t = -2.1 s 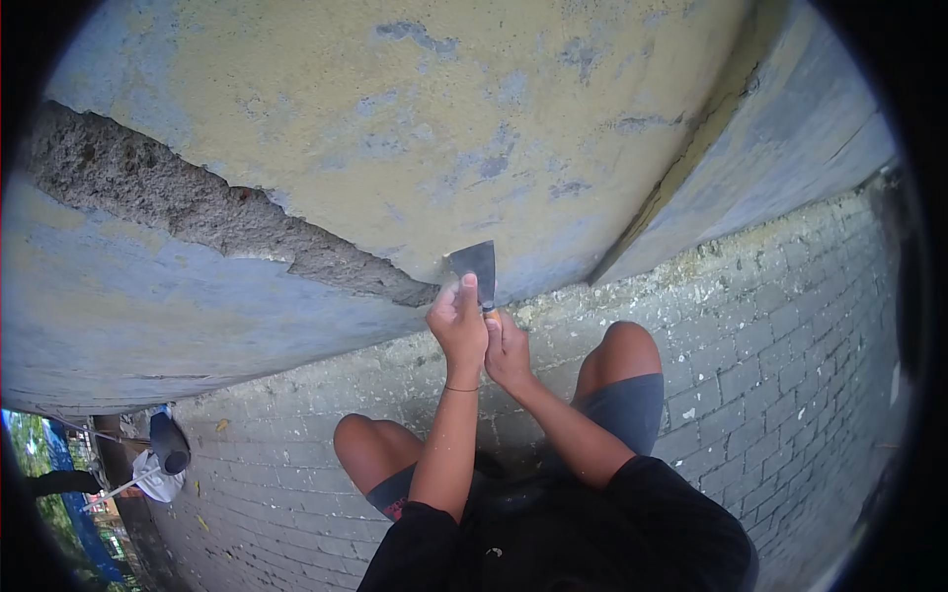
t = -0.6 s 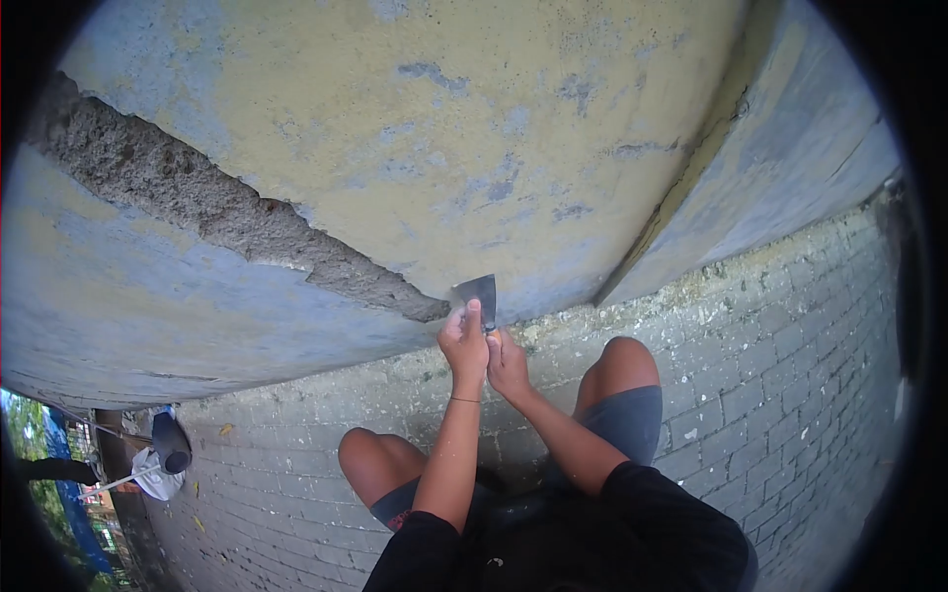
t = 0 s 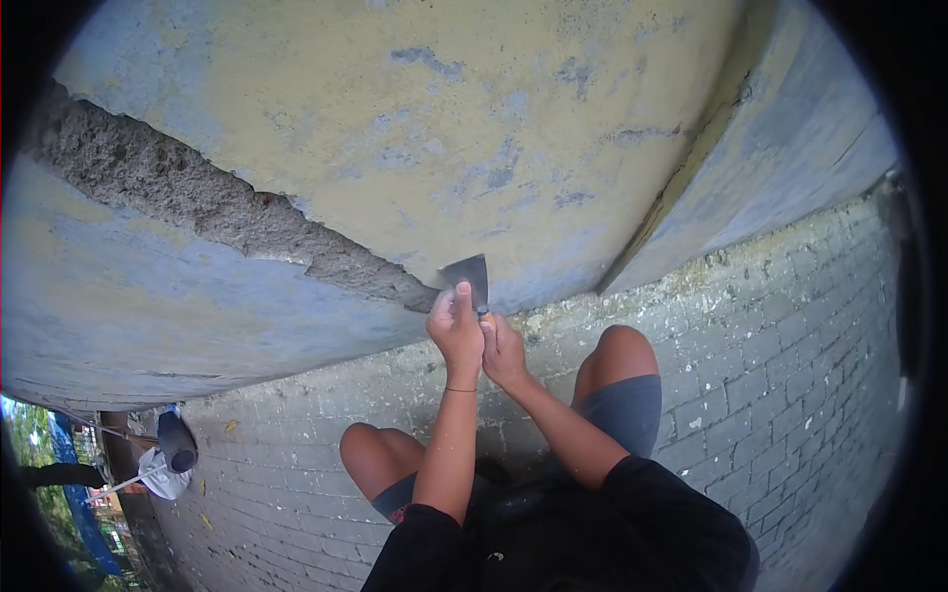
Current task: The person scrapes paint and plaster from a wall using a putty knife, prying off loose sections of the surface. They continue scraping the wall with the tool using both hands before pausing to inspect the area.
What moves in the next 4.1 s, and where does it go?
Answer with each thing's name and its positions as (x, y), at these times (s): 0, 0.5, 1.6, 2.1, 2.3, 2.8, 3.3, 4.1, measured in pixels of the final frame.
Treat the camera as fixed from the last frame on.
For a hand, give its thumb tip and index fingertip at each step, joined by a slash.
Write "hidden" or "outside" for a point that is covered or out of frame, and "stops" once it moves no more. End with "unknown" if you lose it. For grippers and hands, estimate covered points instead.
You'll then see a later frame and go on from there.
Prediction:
metal putty knife with orange handle: (476, 290) (472, 297) (472, 289) (482, 295) (466, 290) (480, 290) (518, 294) (526, 300)
left hand: (459, 286)/(469, 296) (457, 289)/(467, 300) (457, 284)/(470, 302) (469, 284)/(476, 299) (453, 280)/(463, 296) (463, 281)/(472, 301) (508, 284)/(510, 306) (520, 310)/(515, 318)
right hand: (478, 322)/(482, 322) (479, 327)/(481, 331) (484, 327)/(487, 331) (487, 325)/(491, 325) (481, 328)/(484, 327) (489, 322)/(491, 327) (526, 318)/(515, 331) (530, 314)/(521, 328)

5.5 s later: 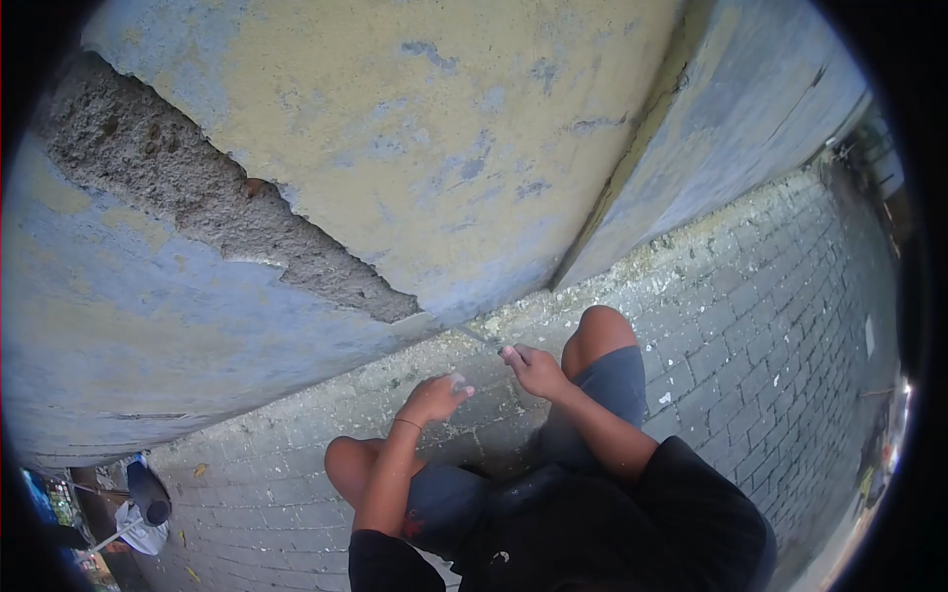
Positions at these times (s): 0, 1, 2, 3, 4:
metal putty knife with orange handle: (489, 343) (530, 257) (514, 255) (515, 258) (524, 260)
left hand: (472, 399)/(462, 379) (315, 348)/(275, 341) (416, 379)/(387, 354) (449, 393)/(436, 376) (452, 397)/(437, 381)
right hand: (508, 357)/(516, 352) (533, 271)/(523, 286) (516, 263)/(511, 279) stops

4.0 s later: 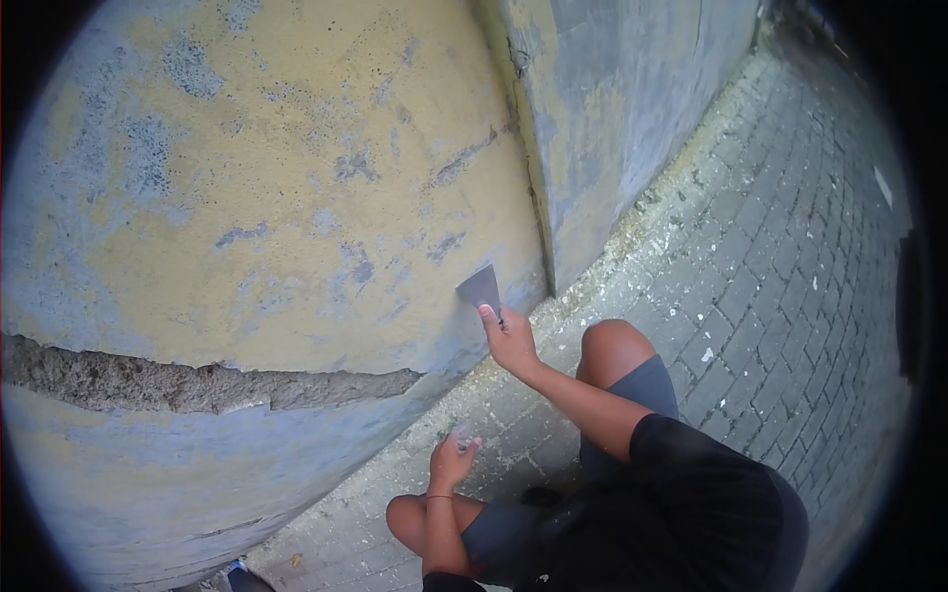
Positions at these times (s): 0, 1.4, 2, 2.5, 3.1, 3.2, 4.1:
left hand: (480, 441)/(464, 429) (480, 444)/(467, 432) (481, 449)/(467, 439) (485, 460)/(471, 453) (522, 461)/(519, 441) (532, 449)/(523, 425) (540, 441)/(524, 419)
right hand: (481, 307)/(484, 317) (473, 313)/(480, 335) (474, 318)/(482, 336) (466, 315)/(477, 336) (493, 311)/(500, 336) (494, 309)/(498, 330) (485, 306)/(486, 316)

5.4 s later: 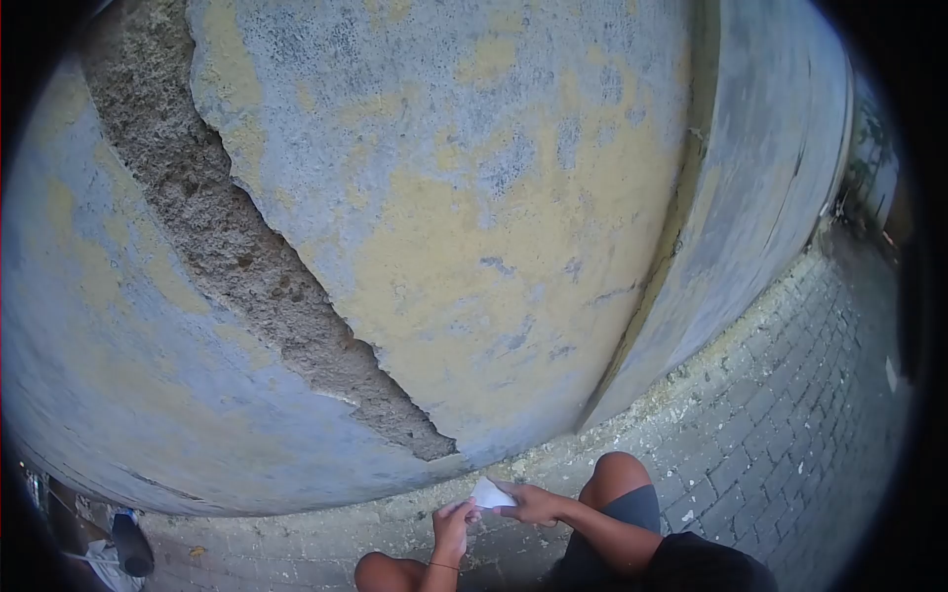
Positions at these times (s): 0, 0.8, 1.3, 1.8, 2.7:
metal putty knife with orange handle: (496, 497) (545, 412) (566, 401) (578, 370) (596, 331)
left hand: (471, 500)/(473, 502) (421, 488)/(409, 482) (391, 484)/(365, 472) (471, 512)/(458, 497) (476, 517)/(461, 505)
right hand: (492, 511)/(487, 473) (544, 418)/(546, 433) (559, 407)/(557, 410) (576, 377)/(566, 387) (593, 340)/(582, 355)

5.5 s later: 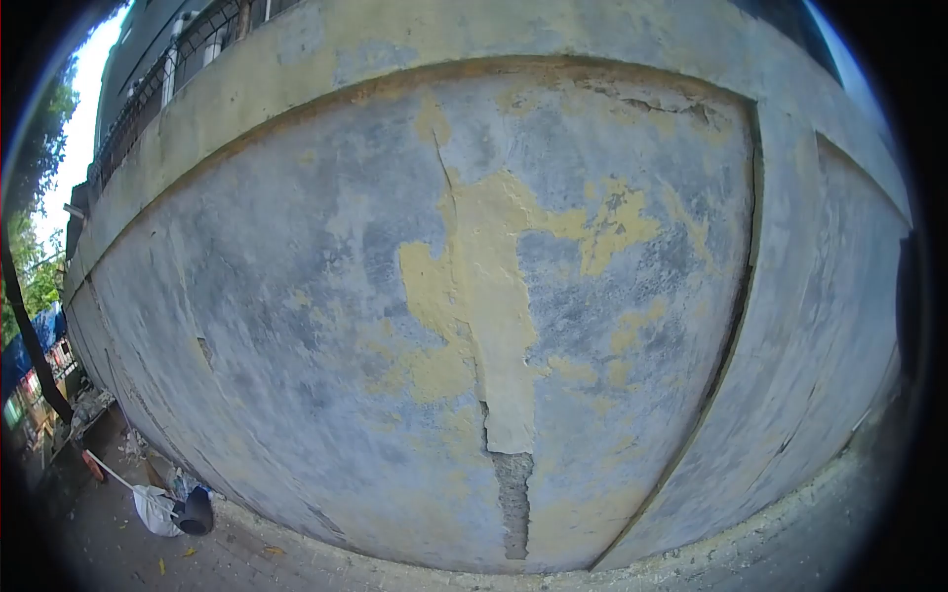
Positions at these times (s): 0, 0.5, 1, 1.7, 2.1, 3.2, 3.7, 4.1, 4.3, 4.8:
metal putty knife with orange handle: hidden outside outside outside outside (415, 460) (423, 406) (413, 371) stops

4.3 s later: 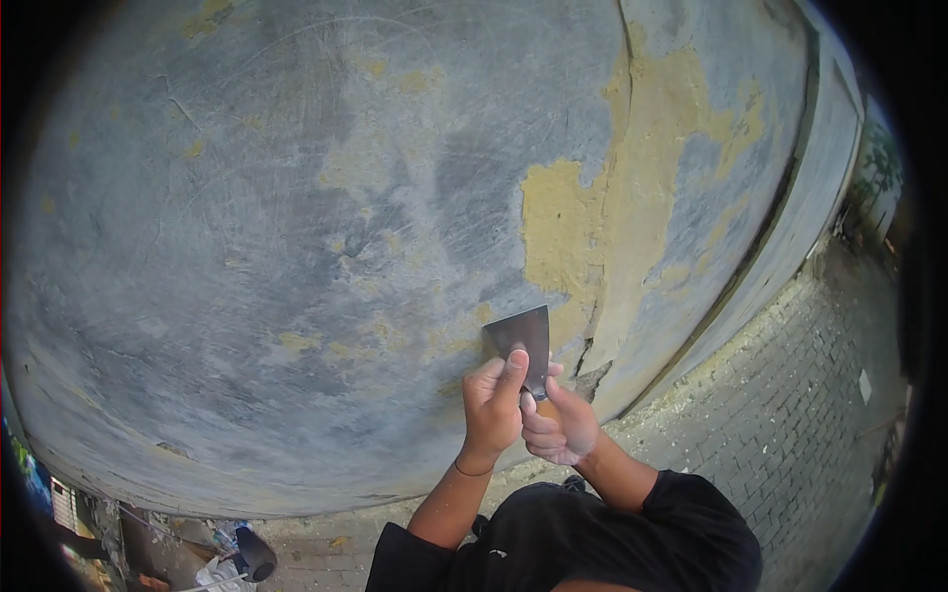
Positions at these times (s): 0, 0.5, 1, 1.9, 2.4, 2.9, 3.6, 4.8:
left hand: (516, 349)/(544, 365) (519, 347)/(547, 364) (522, 342)/(549, 358) (524, 338)/(551, 354) (525, 341)/(553, 360) (528, 338)/(554, 358) (522, 333)/(545, 347) (518, 327)/(548, 347)

